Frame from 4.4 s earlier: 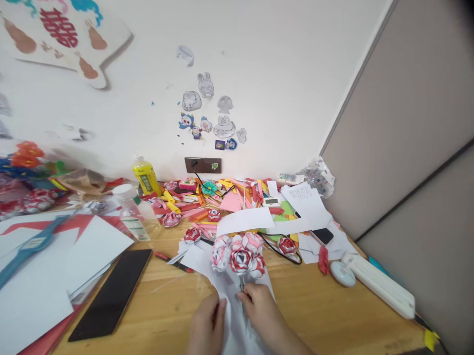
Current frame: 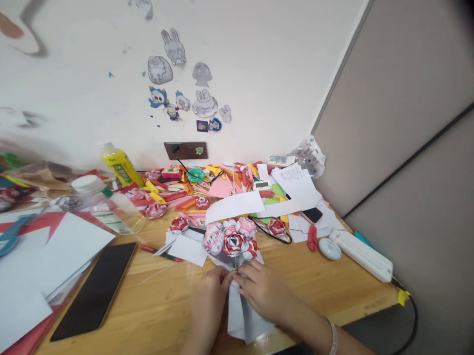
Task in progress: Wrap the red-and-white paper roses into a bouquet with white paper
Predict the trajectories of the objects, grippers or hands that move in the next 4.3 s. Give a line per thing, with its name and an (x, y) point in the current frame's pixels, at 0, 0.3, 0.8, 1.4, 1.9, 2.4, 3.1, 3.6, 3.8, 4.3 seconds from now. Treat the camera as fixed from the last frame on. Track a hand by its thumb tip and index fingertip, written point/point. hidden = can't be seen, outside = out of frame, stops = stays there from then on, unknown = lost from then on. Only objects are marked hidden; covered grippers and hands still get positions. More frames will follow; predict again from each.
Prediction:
white wrapping paper sheet: (240, 296) (239, 296) (243, 291) (250, 291) (249, 291) (250, 292) (248, 301) stops
left hand: (229, 271)/(228, 282) (230, 270)/(228, 281) (232, 295)/(242, 282) (227, 294)/(246, 279) (228, 290)/(246, 280) (229, 289)/(244, 277) (226, 304)/(238, 290) (231, 319)/(240, 288) (231, 320)/(240, 287) (229, 310)/(240, 285)
right hand: (242, 291)/(232, 279) (243, 292)/(233, 282) (253, 289)/(241, 286) (258, 265)/(259, 265) (256, 254)/(257, 263) (255, 260)/(253, 264) (258, 263)/(259, 258) (255, 250)/(254, 250) (256, 256)/(254, 258) (252, 280)/(250, 287)

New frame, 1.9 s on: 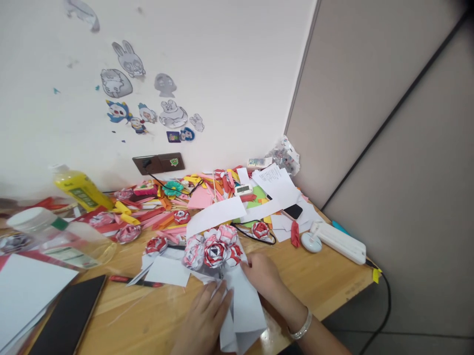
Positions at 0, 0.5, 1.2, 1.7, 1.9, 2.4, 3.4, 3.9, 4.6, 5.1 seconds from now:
bunch of red-and-white paper roses: (214, 250) (214, 250) (217, 256) (215, 256) (216, 256) (215, 256) (216, 256) (215, 257) (213, 258) (212, 261)
white wrapping paper sheet: (237, 304) (239, 305) (238, 315) (236, 315) (235, 316) (235, 317) (232, 313) (231, 314) (221, 317) (215, 320)
left hand: (215, 308)/(233, 293) (216, 307)/(232, 289) (215, 323)/(227, 305) (222, 339)/(228, 302) (222, 340)/(228, 301) (219, 329)/(227, 299) (223, 326)/(233, 310) (214, 327)/(228, 304) (210, 325)/(218, 302) (194, 328)/(214, 314)
right hand: (242, 262)/(244, 272) (242, 269)/(240, 273) (244, 273)/(245, 266) (240, 259)/(240, 259) (242, 265)/(241, 267) (239, 291)/(237, 299) (240, 316)/(233, 303) (229, 296)/(229, 301) (223, 300)/(224, 293) (220, 300)/(226, 286)

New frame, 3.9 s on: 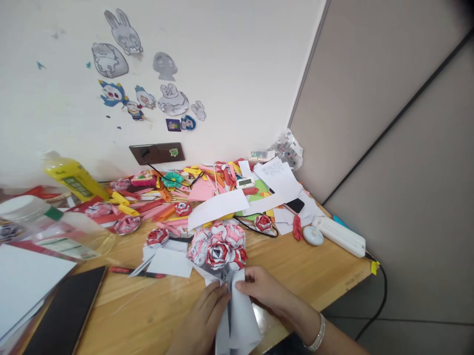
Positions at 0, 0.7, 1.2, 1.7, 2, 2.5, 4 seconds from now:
white wrapping paper sheet: (236, 304) (225, 307) (219, 309) (219, 311) (220, 314) (221, 311) (221, 306)
left hand: (218, 316)/(231, 294) (213, 314)/(222, 292) (198, 317)/(218, 303) (198, 314)/(220, 299) (194, 313)/(224, 300) (190, 314)/(226, 301) (192, 316)/(221, 294)
right hand: (234, 287)/(233, 291) (226, 290)/(227, 283) (223, 290)/(229, 276) (222, 318)/(223, 298) (233, 320)/(230, 296) (230, 303)/(229, 297) (227, 287)/(226, 291)

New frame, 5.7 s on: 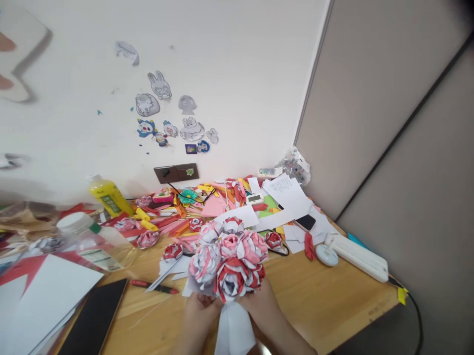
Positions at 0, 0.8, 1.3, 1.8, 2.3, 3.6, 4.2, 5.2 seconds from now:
bunch of red-and-white paper roses: (229, 261) (228, 211) (219, 219) (216, 219) (223, 227) (225, 237) stops
white wrapping paper sheet: (233, 320) (232, 256) (232, 258) (230, 261) (225, 272) (229, 280) (235, 279) (232, 275)
left hand: (228, 293)/(219, 290) (233, 245)/(226, 246) (232, 237)/(227, 233) (217, 240)/(217, 235) (217, 254)/(219, 250) (224, 259)/(225, 252) (231, 261)/(227, 270) (234, 259)/(229, 255)
right hand: (226, 294)/(229, 268) (231, 244)/(236, 232) (230, 238)/(231, 228) (233, 248)/(232, 232) (233, 253)/(234, 258) (233, 268)/(231, 273) (234, 265)/(228, 273) (234, 265)/(230, 269)

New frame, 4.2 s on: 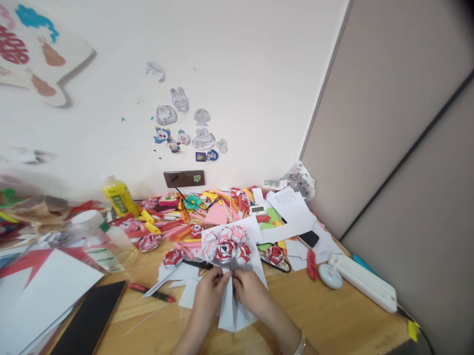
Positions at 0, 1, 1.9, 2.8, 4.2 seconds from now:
bunch of red-and-white paper roses: (227, 247) (224, 245) (219, 242) (223, 254) (214, 249)
white wrapping paper sheet: (234, 291) (231, 287) (240, 283) (243, 293) (235, 287)
left hand: (231, 271)/(227, 281) (234, 269)/(230, 265) (231, 265)/(227, 260) (237, 277)/(231, 261) (235, 265)/(223, 251)
right hand: (234, 276)/(228, 284) (234, 276)/(229, 280) (255, 264)/(254, 273) (242, 275)/(241, 264) (232, 287)/(233, 263)

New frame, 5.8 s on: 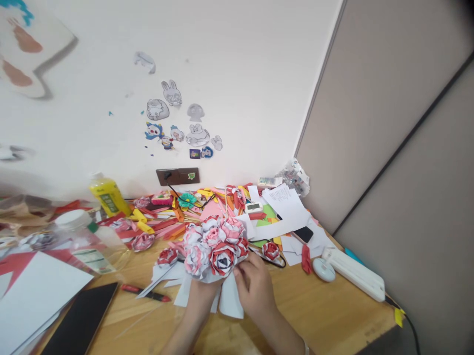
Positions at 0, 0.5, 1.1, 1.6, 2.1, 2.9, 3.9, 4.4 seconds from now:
bunch of red-and-white paper roses: (216, 248) (216, 247) (209, 248) (216, 258) (274, 229) (264, 219) (261, 222) (227, 247)
white wrapping paper sheet: (229, 292) (234, 289) (229, 288) (220, 298) (255, 250) (253, 252) (250, 255) hidden
right hand: (239, 268)/(232, 271) (240, 263)/(236, 273) (236, 264)/(230, 269) (228, 273)/(232, 255) (252, 257)/(246, 246) (253, 253)/(248, 243) (246, 253)/(243, 247) (246, 255)/(244, 249)

